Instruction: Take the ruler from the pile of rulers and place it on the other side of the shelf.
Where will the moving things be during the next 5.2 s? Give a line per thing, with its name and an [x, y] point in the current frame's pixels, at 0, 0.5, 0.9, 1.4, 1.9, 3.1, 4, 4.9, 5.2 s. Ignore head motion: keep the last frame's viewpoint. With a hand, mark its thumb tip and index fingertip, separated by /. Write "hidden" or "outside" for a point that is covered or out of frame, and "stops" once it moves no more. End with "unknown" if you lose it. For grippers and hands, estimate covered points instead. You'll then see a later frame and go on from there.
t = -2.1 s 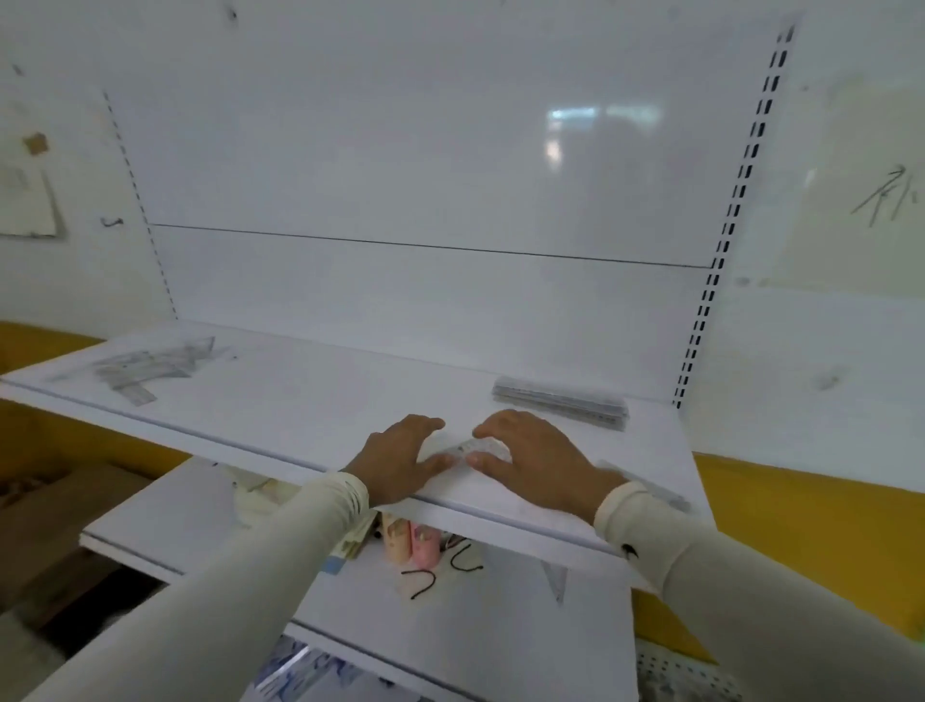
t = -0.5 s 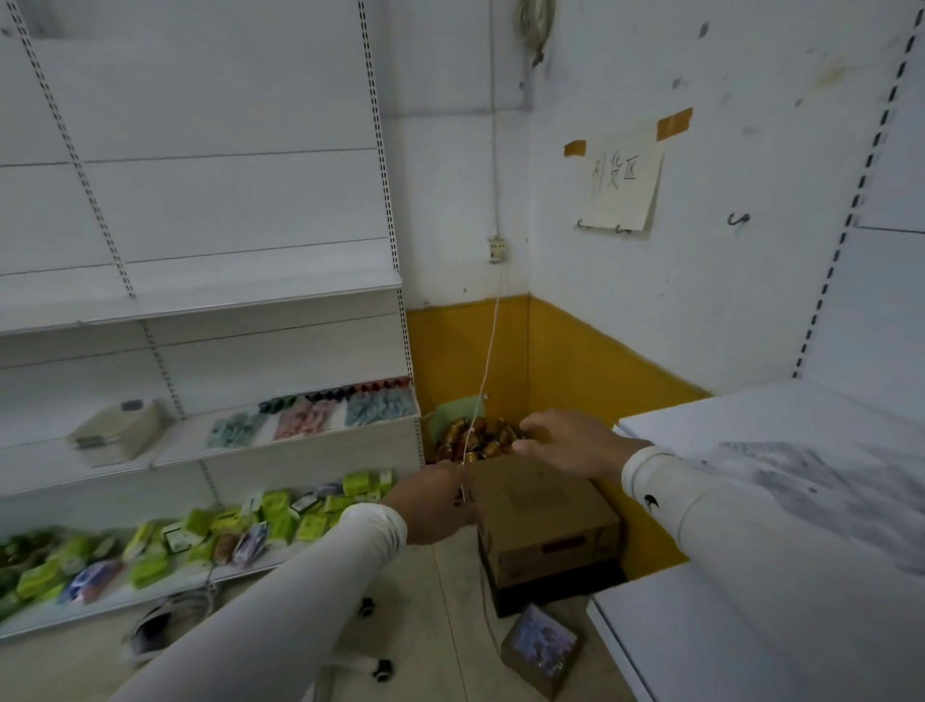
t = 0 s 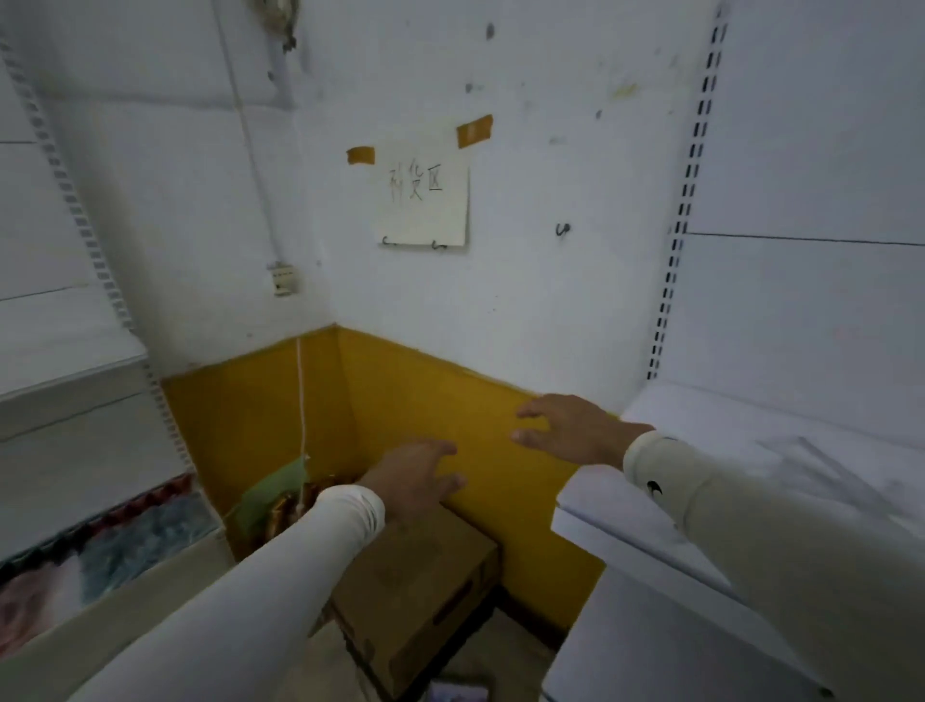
clear plastic set square: hidden [748, 497] [748, 497] [734, 488] [762, 482] [614, 414] [557, 413] [709, 440] outside
clear set square with printed numbers: hidden hidden hidden [803, 514] [803, 514] [662, 453] [581, 430] [809, 450] outside
left hand: [464, 472]/[456, 440] [687, 473]/[689, 440] [745, 493]/[734, 451] [713, 477]/[717, 452] [761, 493]/[725, 470] [605, 410]/[601, 394] [540, 412]/[544, 391] [687, 437]/[710, 407] outside
right hand: [510, 431]/[515, 409] [808, 475]/[834, 467] [923, 544]/outside [860, 508]/[884, 496] [861, 498]/[887, 490] [660, 466]/[688, 448] [587, 451]/[607, 435] [813, 484]/[857, 449] outside

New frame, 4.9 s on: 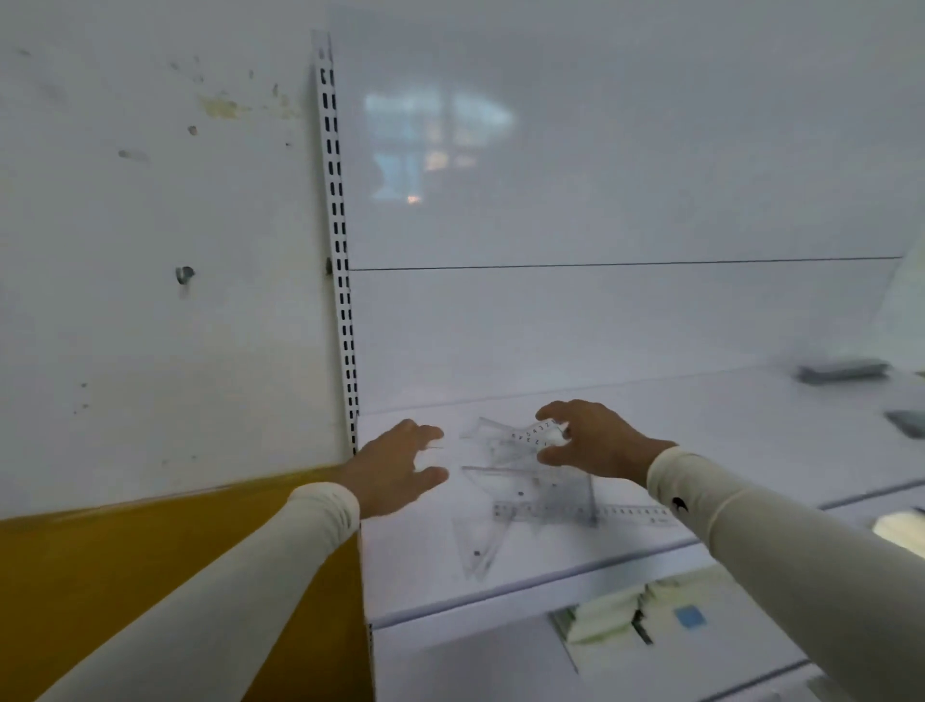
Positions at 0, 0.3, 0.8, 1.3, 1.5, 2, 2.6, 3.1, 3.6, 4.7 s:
clear plastic set square: [438, 453] [624, 462] outside outside outside outside outside outside outside hidden
clear set square with printed numbers: [536, 434] [737, 438] outside outside outside outside outside outside outside outside
left hand: [448, 466]/[446, 428] [645, 478]/[637, 441] outside outside outside outside outside outside outside [921, 438]/[851, 427]
right hand: [536, 456]/[537, 416] [724, 456]/[724, 417] outside outside outside outside outside outside outside outside/[899, 395]

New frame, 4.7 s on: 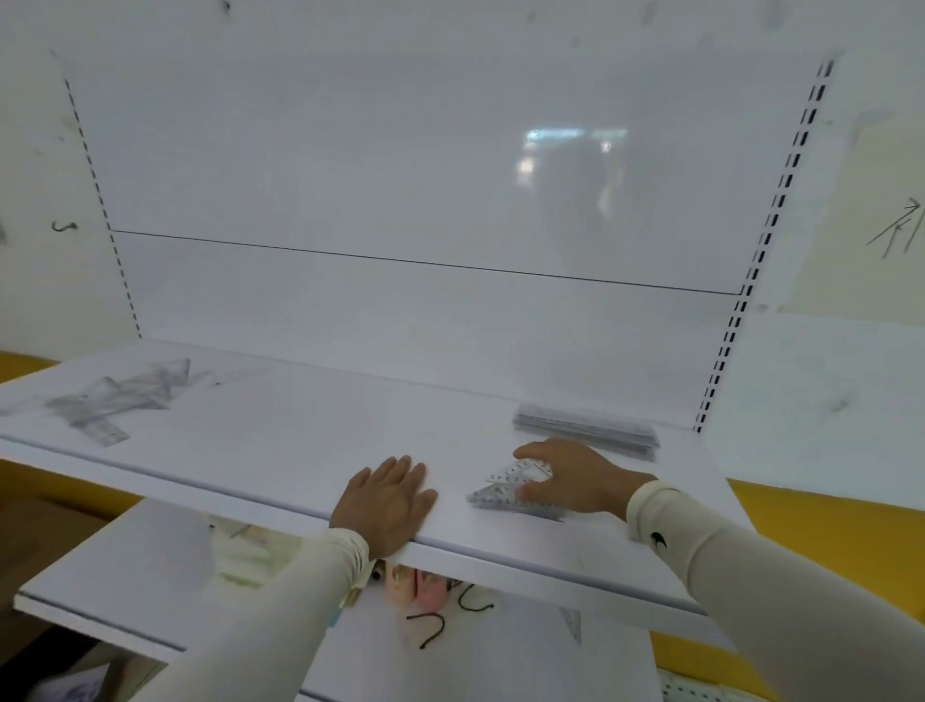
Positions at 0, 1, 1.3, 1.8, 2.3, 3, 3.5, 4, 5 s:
left hand: [433, 488]/[424, 462] [424, 507]/[407, 524] [282, 585]/[263, 562] outside outside outside outside [9, 367]/[33, 359] [106, 384]/[125, 387]
right hand: [512, 490]/[514, 449] [460, 478]/[459, 444] [295, 527]/[295, 483] outside outside outside outside [52, 347]/[94, 341] [147, 379]/[187, 375]

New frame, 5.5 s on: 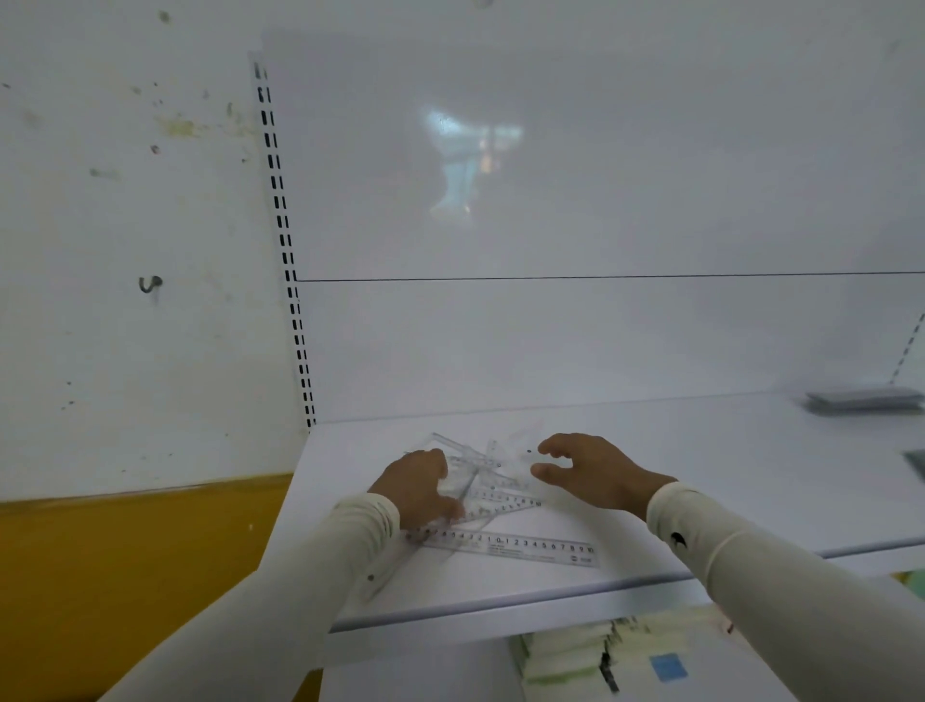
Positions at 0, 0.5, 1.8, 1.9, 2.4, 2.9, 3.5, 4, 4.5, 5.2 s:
clear plastic set square: [457, 494] [418, 486] [384, 499] [382, 501] [367, 507] [359, 508] [398, 495] [640, 531] outside outside
clear set square with dark dot: [522, 450] [522, 450] [484, 467] [478, 462] [463, 472] [460, 468] [431, 441] [714, 468] outside outside
left hand: [464, 504]/[447, 473] [395, 480]/[391, 481] [391, 513]/[359, 498] [391, 512]/[358, 499] [374, 516]/[340, 505] [373, 513]/[340, 501] [398, 503]/[387, 476] [645, 543]/[639, 508] outside outside
right hand: [534, 463]/[540, 447] [506, 458]/[514, 445] [476, 483]/[479, 456] [469, 492]/[468, 457] [457, 491]/[464, 465] [451, 475]/[468, 466] [447, 445]/[469, 420] [707, 478]/[736, 454] outside outside

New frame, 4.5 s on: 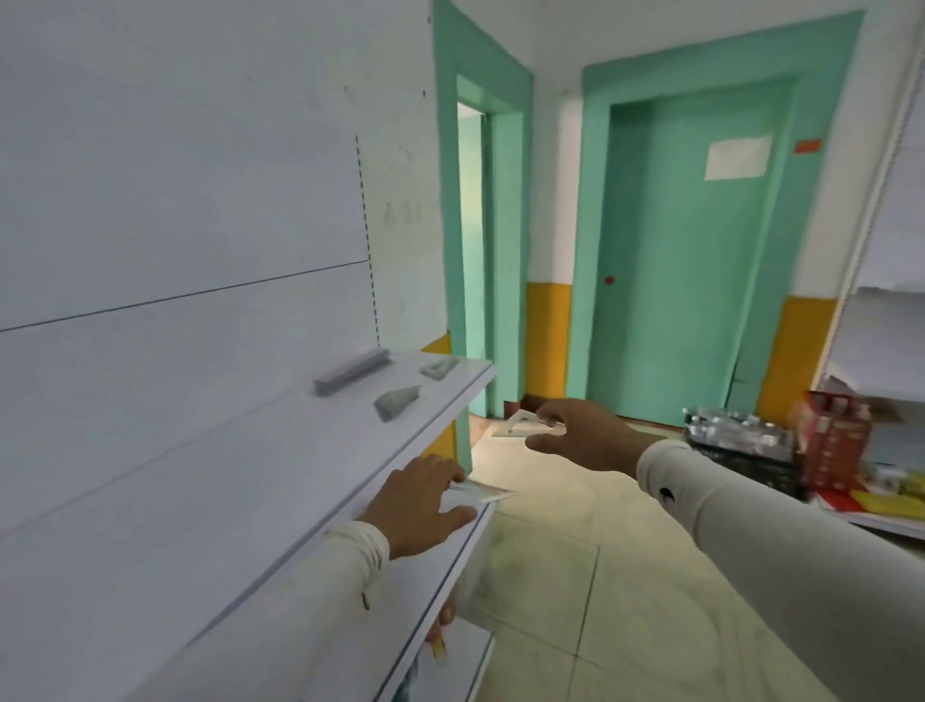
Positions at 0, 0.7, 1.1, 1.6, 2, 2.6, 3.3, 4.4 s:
clear plastic set square: [477, 495] [590, 387] [560, 339] [474, 327] [446, 350] [446, 363] hidden hidden
clear set square with dark dot: [528, 426] [636, 361] [590, 320] [499, 310] [457, 327] [462, 327] [435, 354] [436, 369]
left hand: [476, 504]/[465, 473] [594, 390]/[583, 379] [560, 340]/[550, 332] [481, 326]/[463, 328] [461, 345]/[432, 355] [457, 359]/[428, 366] [467, 376]/[446, 379] [470, 388]/[444, 388]
right hand: [525, 439]/[538, 417] [632, 366]/[642, 359] [587, 324]/[594, 320] [502, 313]/[499, 308] [465, 328]/[462, 329] [471, 327]/[462, 326] [445, 352]/[423, 348] [447, 368]/[436, 367]

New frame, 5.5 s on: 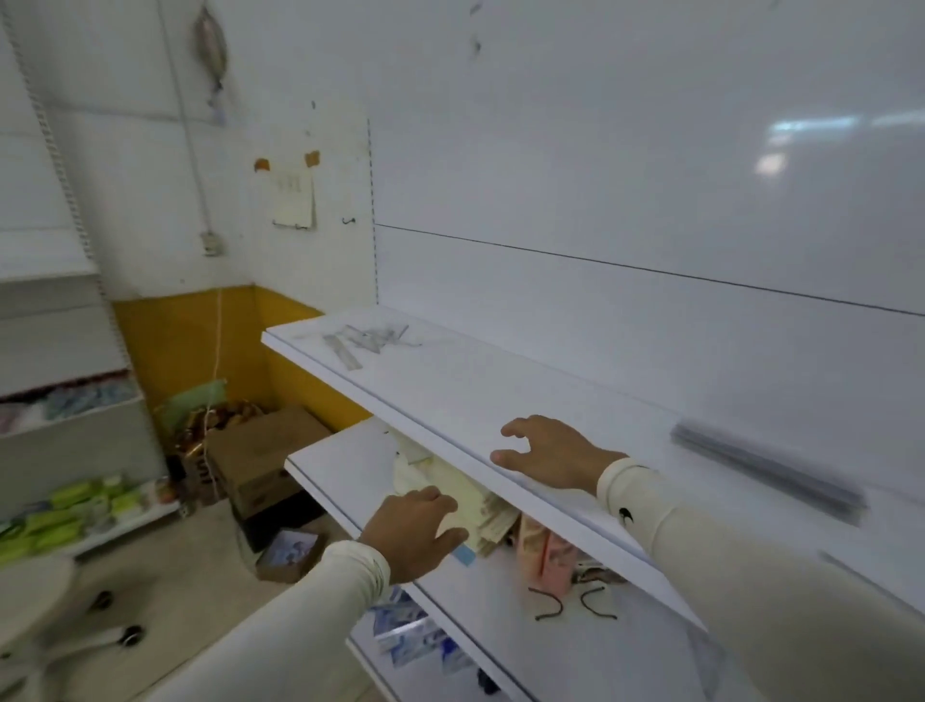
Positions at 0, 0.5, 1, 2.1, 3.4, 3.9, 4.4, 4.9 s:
clear triangular ruler: hidden hidden hidden [311, 342] [311, 324] [306, 325] [308, 313] [287, 310]
clear triangular ruler: hidden hidden hidden [328, 323] [328, 323] [318, 323] [309, 327] [297, 322]
left hand: [467, 524]/[458, 499] [273, 455]/[273, 446] [223, 373]/[219, 373] [312, 318]/[326, 316] [306, 318]/[322, 317] [299, 324]/[316, 317] [301, 312]/[317, 304] [280, 310]/[292, 303]
right hand: [491, 453]/[503, 430] [293, 394]/[312, 380] [230, 335]/[240, 327] [334, 304]/[356, 305] [316, 321]/[335, 321] [306, 318]/[326, 318] [307, 316]/[327, 315] [276, 318]/[305, 316]

